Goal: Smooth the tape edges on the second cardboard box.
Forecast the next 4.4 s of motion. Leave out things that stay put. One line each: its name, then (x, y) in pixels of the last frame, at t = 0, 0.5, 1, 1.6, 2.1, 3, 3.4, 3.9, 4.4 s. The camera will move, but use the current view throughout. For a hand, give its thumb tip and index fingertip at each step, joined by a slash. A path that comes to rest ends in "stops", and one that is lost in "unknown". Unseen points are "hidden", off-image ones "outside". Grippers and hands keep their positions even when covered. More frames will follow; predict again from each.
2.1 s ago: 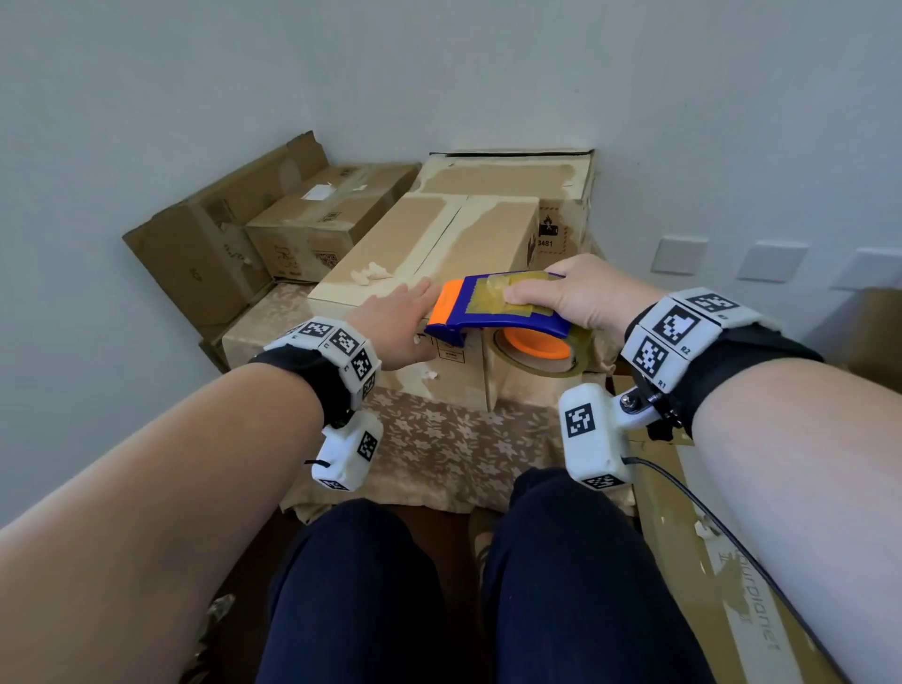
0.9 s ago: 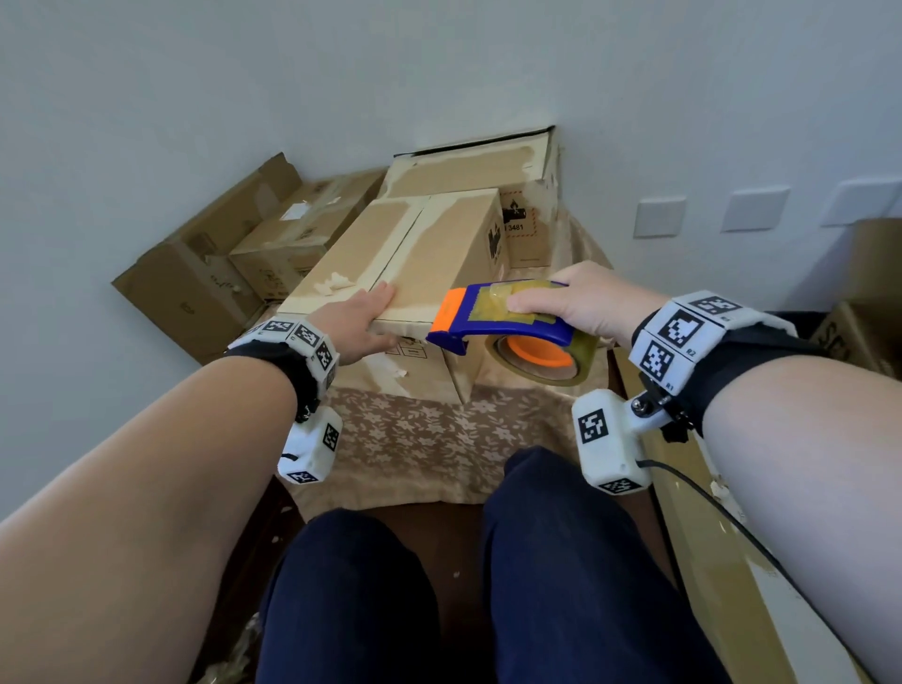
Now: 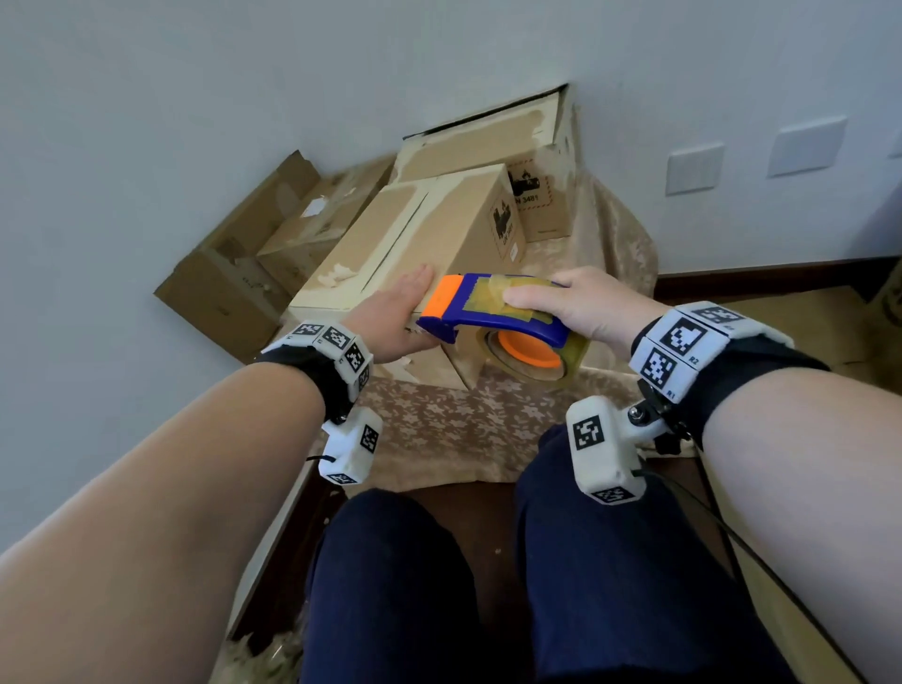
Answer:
orange and blue tape dispenser: (502, 320) (567, 323) (522, 333) (508, 328) (498, 308) (519, 317) (536, 281) (394, 214) (372, 234)
left hand: (445, 338)/(428, 262) (441, 331)/(434, 261) (410, 352)/(428, 265) (441, 301)/(429, 257) (439, 303)/(430, 255) (441, 303)/(433, 253) (452, 328)/(441, 244) (394, 324)/(398, 270) (388, 316)/(398, 274)
right hand: (500, 294)/(518, 313) (553, 295)/(575, 320) (494, 303)/(535, 323) (477, 293)/(514, 309) (490, 273)/(512, 286) (509, 283)/(527, 299) (528, 246)/(539, 257) (416, 221)/(427, 220) (414, 235)/(399, 209)

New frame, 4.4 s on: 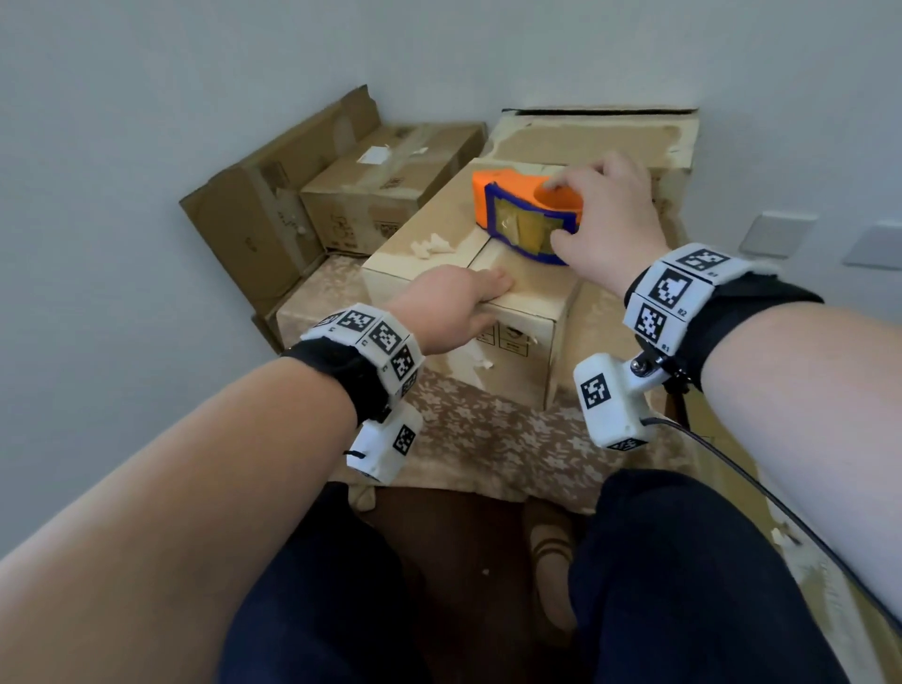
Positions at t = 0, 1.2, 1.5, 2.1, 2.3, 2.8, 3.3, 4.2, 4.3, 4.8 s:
orange and blue tape dispenser: (530, 216) (566, 219) stops
left hand: (493, 312)/(511, 266) (511, 311)/(510, 272) (500, 322)/(512, 271) (540, 308)/(539, 289) (558, 308)/(551, 291) (577, 301)/(583, 266) (388, 340)/(426, 275) (429, 326)/(443, 263) (430, 324)/(451, 266) (428, 314)/(456, 274)
right hand: (560, 229)/(546, 194) (528, 338)/(530, 293) (525, 328)/(521, 273) (582, 311)/(592, 306) (620, 307)/(621, 314) (601, 328)/(637, 321) (464, 351)/(456, 286) (439, 307)/(451, 284) (440, 306)/(456, 289) (442, 322)/(451, 285)

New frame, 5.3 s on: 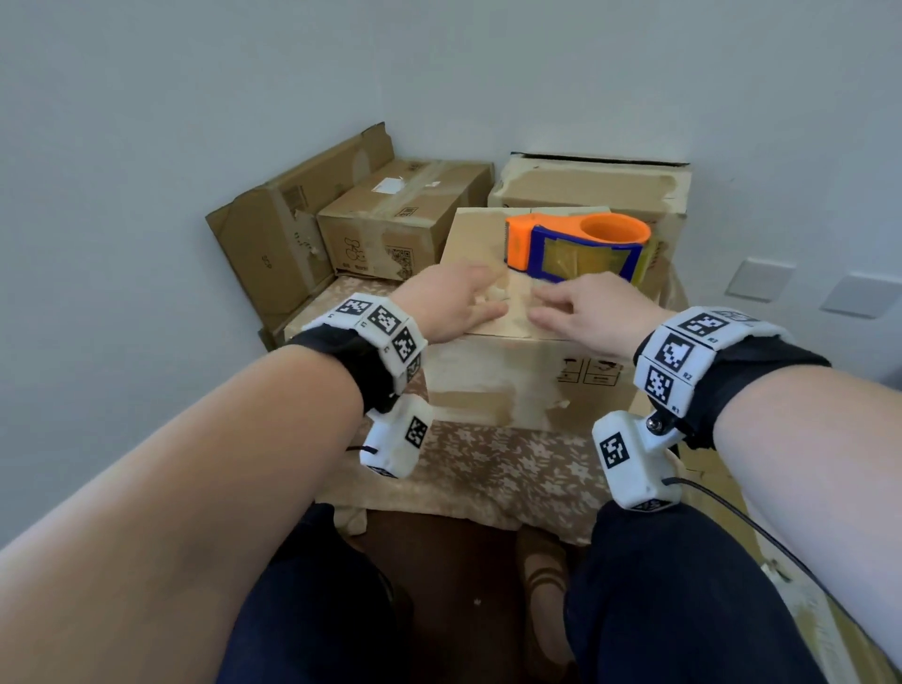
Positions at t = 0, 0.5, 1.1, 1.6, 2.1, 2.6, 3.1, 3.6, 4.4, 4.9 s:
left hand: (505, 305)/(503, 261) (522, 334)/(521, 288) (520, 354)/(519, 291) (576, 337)/(524, 314) (622, 341)/(578, 308) (635, 371)/(566, 325) (648, 359)/(566, 317) (674, 351)/(568, 322) (650, 380)/(574, 311) (598, 357)/(562, 320)
right hand: (527, 309)/(530, 291) (529, 338)/(525, 295) (527, 349)/(520, 297) (606, 284)/(636, 328) (633, 314)/(615, 298) (639, 301)/(616, 315) (645, 292)/(610, 296) (642, 295)/(610, 303) (639, 294)/(612, 309) (602, 314)/(622, 322)

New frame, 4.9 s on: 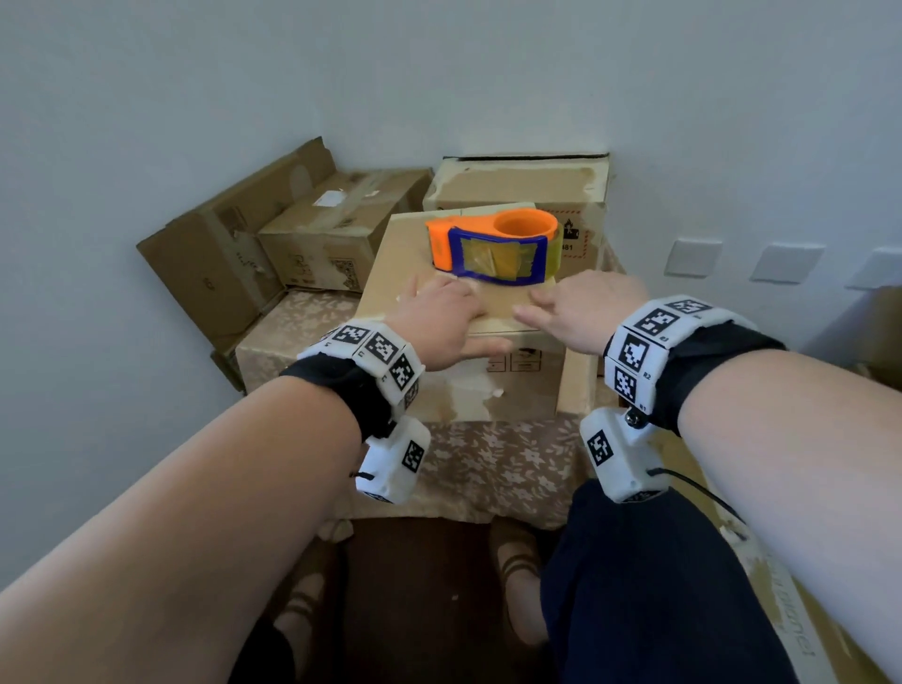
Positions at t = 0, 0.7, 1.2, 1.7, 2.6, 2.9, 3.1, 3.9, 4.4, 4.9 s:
orange and blue tape dispenser: (495, 247) (495, 247) (495, 247) (495, 247) (495, 247) (495, 247) (495, 247) (495, 247) (477, 251) (594, 249)
cardboard box with torn paper tuft: (462, 305) (462, 305) (462, 305) (462, 305) (462, 305) (462, 305) (462, 305) (464, 306) (439, 313) (452, 302)
left hand: (510, 344)/(484, 313) (366, 315)/(383, 303) (361, 298)/(384, 313) (357, 294)/(385, 313) (380, 335)/(380, 298) (385, 342)/(383, 296) (385, 342)/(382, 300) (378, 350)/(358, 322) (307, 311)/(315, 328) (339, 303)/(337, 313)
right hand: (512, 304)/(540, 309) (390, 333)/(413, 286) (360, 334)/(411, 259) (337, 338)/(398, 261) (367, 334)/(405, 263) (393, 331)/(417, 275) (420, 330)/(436, 277) (491, 330)/(506, 281) (502, 278)/(508, 245) (581, 278)/(601, 261)

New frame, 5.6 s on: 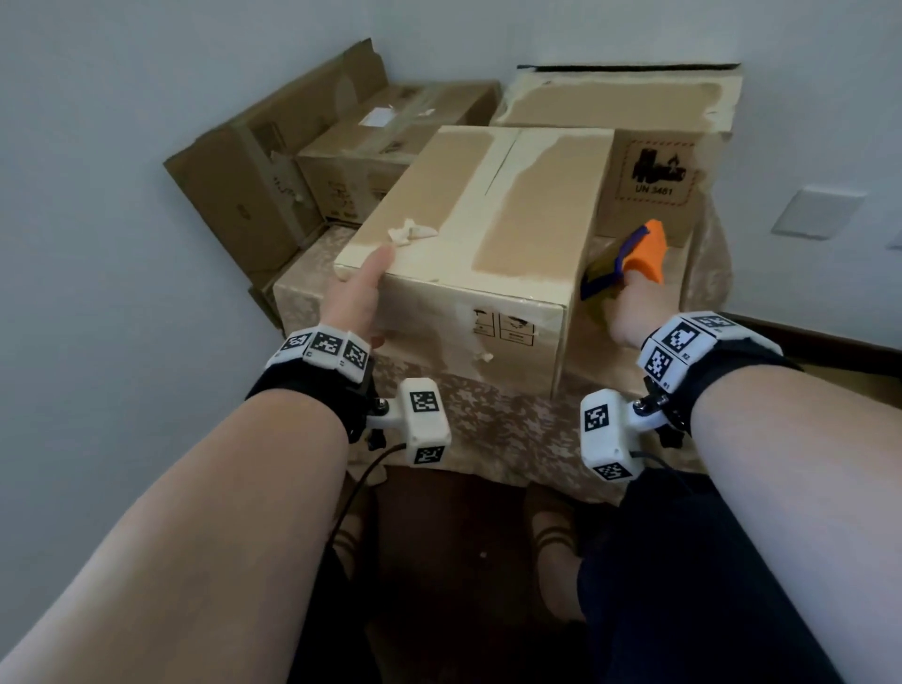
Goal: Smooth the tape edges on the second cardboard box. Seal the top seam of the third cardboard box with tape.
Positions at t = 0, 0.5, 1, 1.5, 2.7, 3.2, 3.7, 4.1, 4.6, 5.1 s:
orange and blue tape dispenser: (630, 265) (640, 265) (615, 276) (615, 276) (615, 276) (615, 276) (615, 276) (615, 276) (615, 276) (615, 264)
cardboard box with torn paper tuft: (476, 247) (481, 253) (483, 266) (491, 192) (356, 76) (374, 59) (380, 50) (372, 56) stops
PICO cardboard box with loose flaps: (627, 141) (627, 141) (627, 141) (627, 141) (627, 141) (627, 141) (627, 141) (603, 130) (613, 140) (624, 152)
left hand: (394, 243)/(365, 272) (386, 273)/(365, 281) (380, 271)/(370, 273) (346, 186)/(336, 177) (392, 86)/(334, 13) (395, 66)/(344, 1) (429, 53)/(397, 5) (507, 121)/(477, 108) (513, 122)/(507, 139) (530, 147)/(527, 156)
right hand: (615, 301)/(628, 280) (594, 269)/(600, 266) (531, 288)/(547, 291) (565, 231)/(617, 208) (411, 111)/(419, 24) (484, 106)/(474, 65) (611, 107)/(610, 94) (706, 133)/(714, 124) (683, 173)/(712, 149) (595, 265)/(618, 291)

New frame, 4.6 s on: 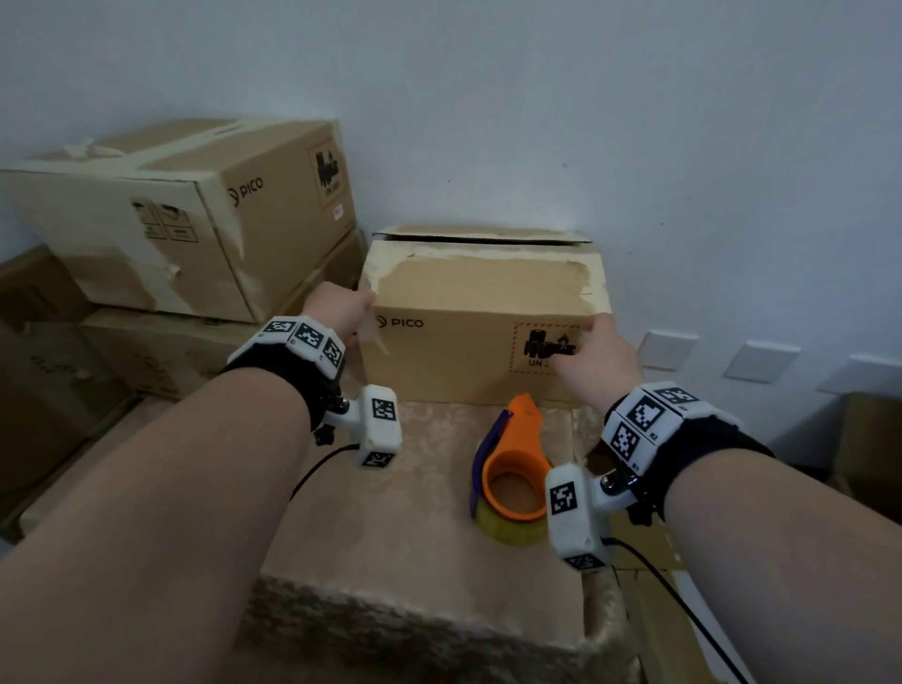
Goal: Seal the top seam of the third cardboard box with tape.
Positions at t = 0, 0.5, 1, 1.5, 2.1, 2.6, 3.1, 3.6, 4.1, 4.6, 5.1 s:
orange and blue tape dispenser: (513, 472) (505, 472) (512, 469) (548, 484) (376, 515) (305, 450) (333, 451) (341, 446) (327, 446) (356, 426) (347, 399)
PICO cardboard box with loose flaps: (483, 316) (499, 328) (481, 331) (435, 397) (387, 539) (353, 561) (365, 555) stops
left hand: (372, 294)/(368, 308) (393, 327)/(390, 335) (382, 350)/(375, 346) (311, 433)/(315, 436) (104, 603)/(142, 573) (106, 579)/(107, 567) (246, 662)/(271, 447) (240, 665)/(255, 443) (254, 572)/(245, 443) (203, 410)/(217, 411) (244, 388)/(258, 407)
right hand: (558, 356)/(580, 328) (482, 467)/(512, 496) (495, 492)/(507, 468) (599, 391)/(581, 407) (382, 361)/(432, 416) (346, 360)/(369, 404) (388, 364)/(397, 387) (386, 359)/(389, 401) (339, 350)/(364, 392) (374, 336)/(386, 380) (396, 326)/(392, 356)

